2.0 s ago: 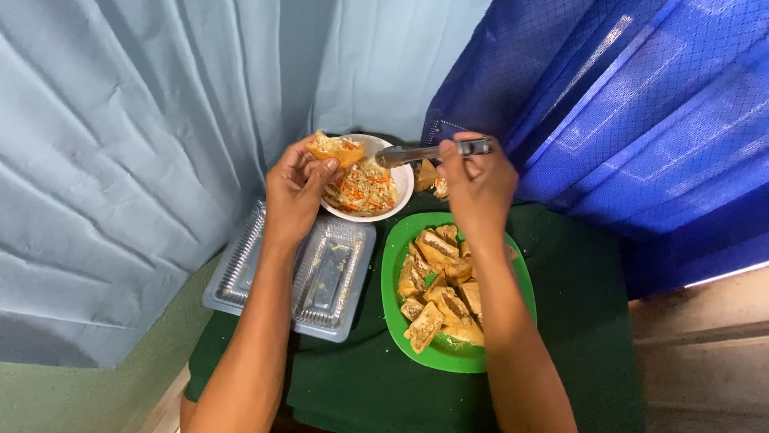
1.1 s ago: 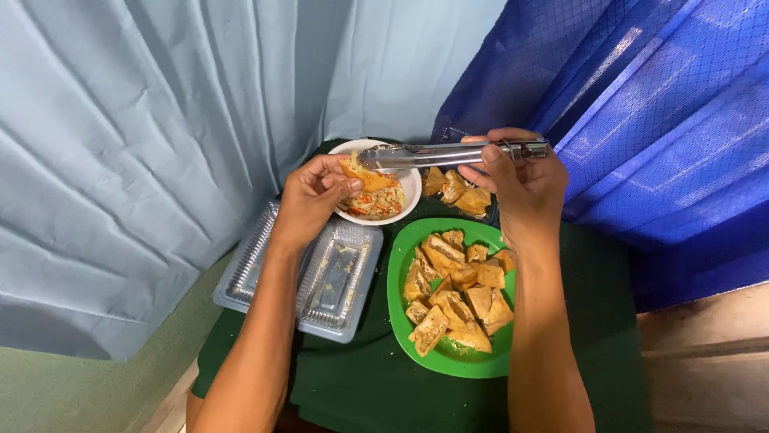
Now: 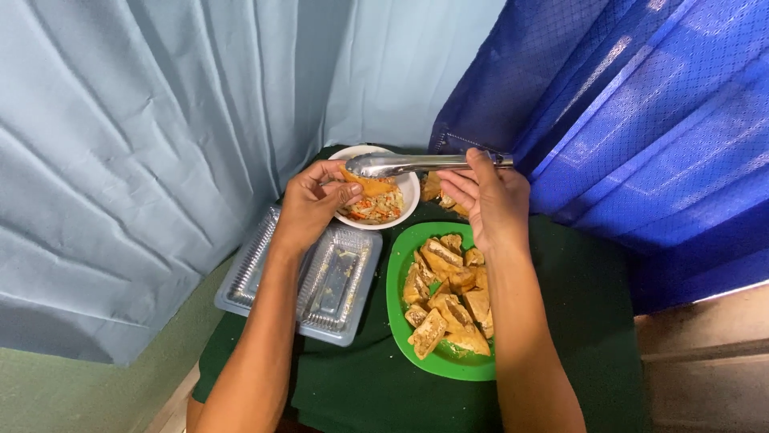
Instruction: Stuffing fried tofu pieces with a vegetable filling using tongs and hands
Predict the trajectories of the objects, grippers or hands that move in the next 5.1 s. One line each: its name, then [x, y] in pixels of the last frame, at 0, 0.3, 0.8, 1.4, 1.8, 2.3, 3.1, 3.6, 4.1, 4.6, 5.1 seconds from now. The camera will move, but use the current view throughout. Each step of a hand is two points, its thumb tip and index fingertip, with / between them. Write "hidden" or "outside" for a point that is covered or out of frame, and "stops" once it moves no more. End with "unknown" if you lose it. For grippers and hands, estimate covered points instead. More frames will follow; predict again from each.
metal tongs: [429, 162] [438, 162] [447, 154] [438, 164] [452, 153] [454, 165] [420, 170] [411, 162] [426, 167] [426, 170] [454, 152]
stuffed fried tofu piece: [369, 183] [365, 179] [363, 174] [361, 177] [361, 174] [348, 161] [343, 162] [342, 161] [336, 159] [341, 162] [355, 172]
left hand: [361, 188]/[352, 169] [357, 185]/[349, 167] [356, 183]/[346, 165] [353, 180]/[343, 165] [354, 182]/[344, 164] [345, 174]/[330, 158] [339, 172]/[323, 156] [337, 172]/[322, 156] [333, 169]/[318, 153] [337, 171]/[322, 154] [351, 183]/[338, 162]
right hand: [474, 150]/[466, 163] [482, 147]/[483, 165] [485, 147]/[486, 143] [463, 164]/[473, 146] [486, 147]/[494, 136] [469, 158]/[483, 152] [440, 146]/[446, 155] [421, 153]/[426, 148] [441, 164]/[452, 153] [440, 166]/[446, 158] [498, 148]/[504, 140]

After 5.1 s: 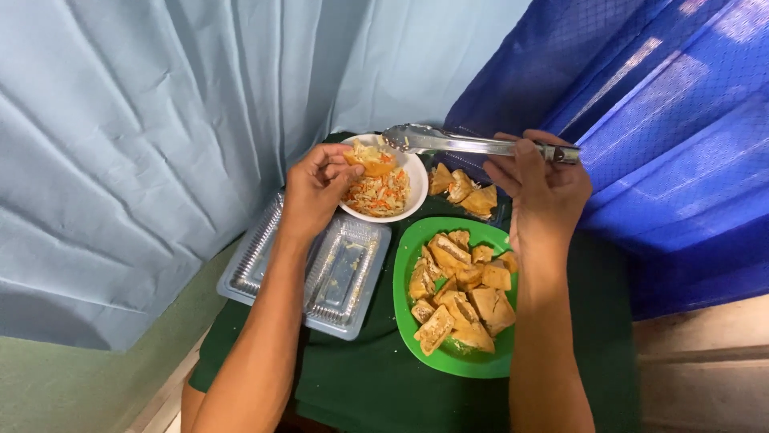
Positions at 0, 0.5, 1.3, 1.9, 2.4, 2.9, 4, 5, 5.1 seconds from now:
metal tongs: [478, 146] [461, 154] [457, 156] [483, 150] [466, 150] [446, 158] [463, 161] [468, 151] [474, 147]
right hand: [526, 144]/[531, 136] [501, 149]/[508, 138] [471, 154]/[485, 145] [521, 146]/[526, 141] [509, 147]/[518, 137] [493, 158]/[486, 163] [490, 156]/[498, 150] [517, 149]/[519, 141] [527, 148]/[522, 146]

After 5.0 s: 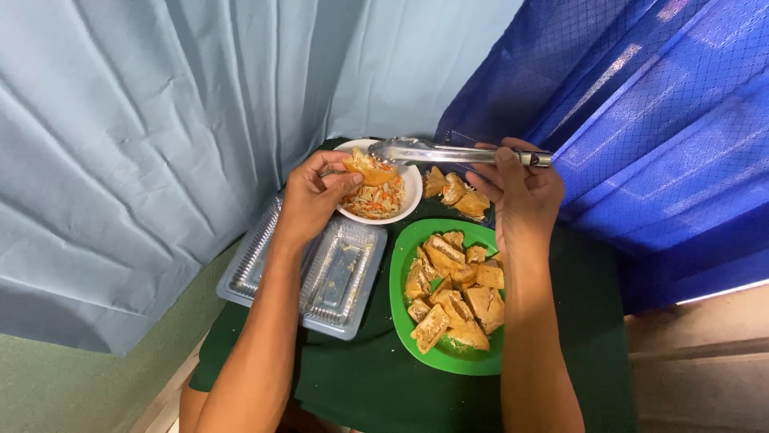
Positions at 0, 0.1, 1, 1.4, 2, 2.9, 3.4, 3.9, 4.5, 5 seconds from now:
metal tongs: [459, 154] [465, 151] [454, 153] [448, 155] [441, 157] [431, 171] [409, 191] stops
stuffed fried tofu piece: [369, 170] [369, 169] [371, 169] [373, 170] [372, 171] [367, 166] [355, 197] [330, 228] [334, 237] [337, 236]
left hand: [363, 179]/[352, 157] [363, 179]/[352, 157] [363, 178]/[352, 157] [362, 179]/[353, 157] [362, 179]/[352, 158] [361, 177]/[349, 155] [345, 213]/[334, 193] [318, 247]/[309, 224] [319, 251]/[313, 233] [322, 254]/[319, 225]
right hand: [506, 152]/[508, 144] [516, 150]/[511, 149] [503, 151]/[494, 165] [496, 152]/[491, 151] [492, 156]/[481, 164] [446, 167]/[466, 165] [461, 206]/[477, 196] [355, 273]/[363, 267] [354, 272]/[362, 252] [358, 269]/[363, 252]

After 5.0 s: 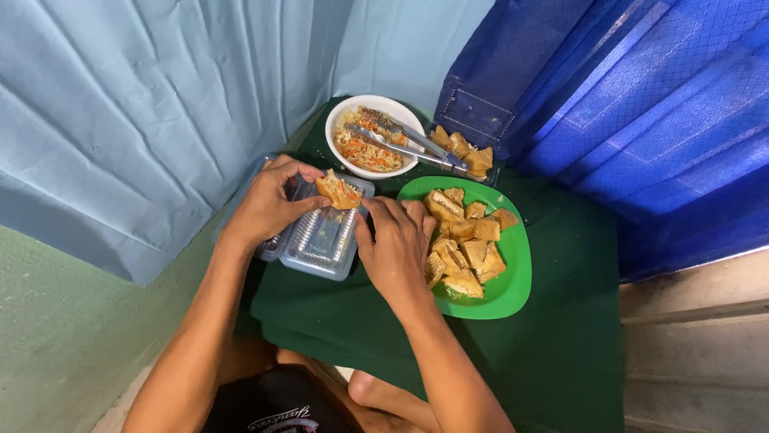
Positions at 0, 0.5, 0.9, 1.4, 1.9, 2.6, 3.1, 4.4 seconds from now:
left hand: [324, 206]/[321, 179] [331, 202]/[318, 197] [406, 232]/[414, 239] [427, 255]/[413, 285] [431, 267]/[426, 274] [423, 263]/[411, 282] [424, 247]/[436, 245] [325, 212]/[343, 173]
right hand: [358, 216]/[363, 201] [375, 210]/[370, 201] [459, 230]/[456, 214] [478, 252]/[469, 245] [484, 244]/[483, 239] [497, 245]/[495, 240] [528, 254]/[517, 235] [335, 178]/[336, 127]

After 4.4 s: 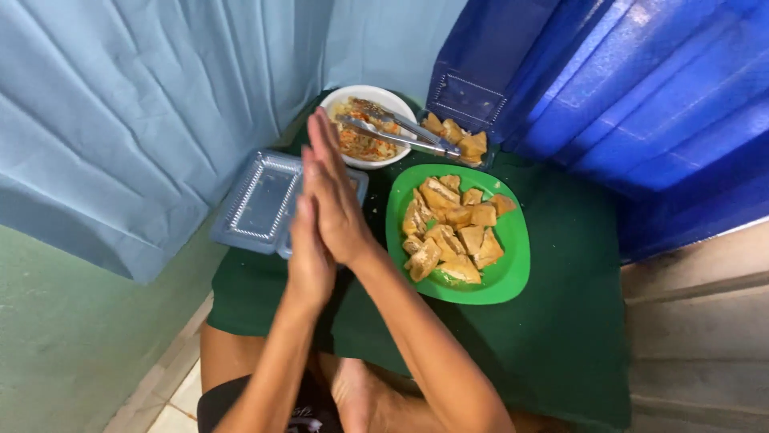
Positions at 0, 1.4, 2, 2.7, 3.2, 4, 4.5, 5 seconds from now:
metal tongs: [400, 132] [400, 132] [430, 137] [410, 100] [421, 111] [403, 105] [425, 118] [412, 125]
slit fried tofu piece: [439, 195] [439, 170] [379, 102] [337, 96] [347, 103] [338, 99] stops
left hand: [303, 202]/[323, 163] [433, 189]/[439, 162] [390, 120]/[371, 109] [343, 104]/[326, 108] [342, 120]/[338, 98] [348, 105]/[327, 112] [348, 108]/[334, 112] [351, 104]/[335, 115]
right hand: [313, 167]/[312, 116] [452, 187]/[448, 178] [456, 170]/[462, 146] [427, 92]/[440, 80] [423, 102]/[438, 100] [415, 91]/[422, 95] [431, 98]/[443, 110] [424, 107]/[433, 119]

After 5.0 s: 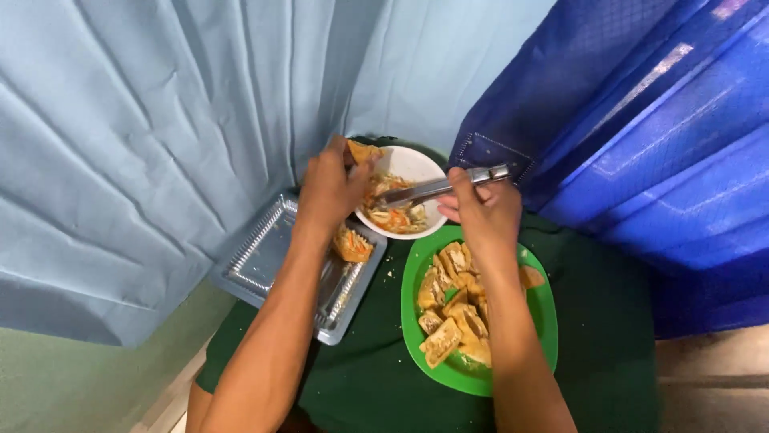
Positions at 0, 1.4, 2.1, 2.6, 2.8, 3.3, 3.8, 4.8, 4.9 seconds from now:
metal tongs: [437, 188] [467, 186] [467, 186] [467, 186] [467, 186] [467, 186] [484, 161] [474, 178] [467, 189]
right hand: [453, 172]/[460, 180] [347, 278]/[362, 247] [347, 258]/[357, 225] [332, 285]/[341, 291] [365, 252]/[362, 253] [536, 173]/[608, 168] [477, 143]/[495, 147] [477, 162]/[486, 177] [473, 170]/[476, 188]

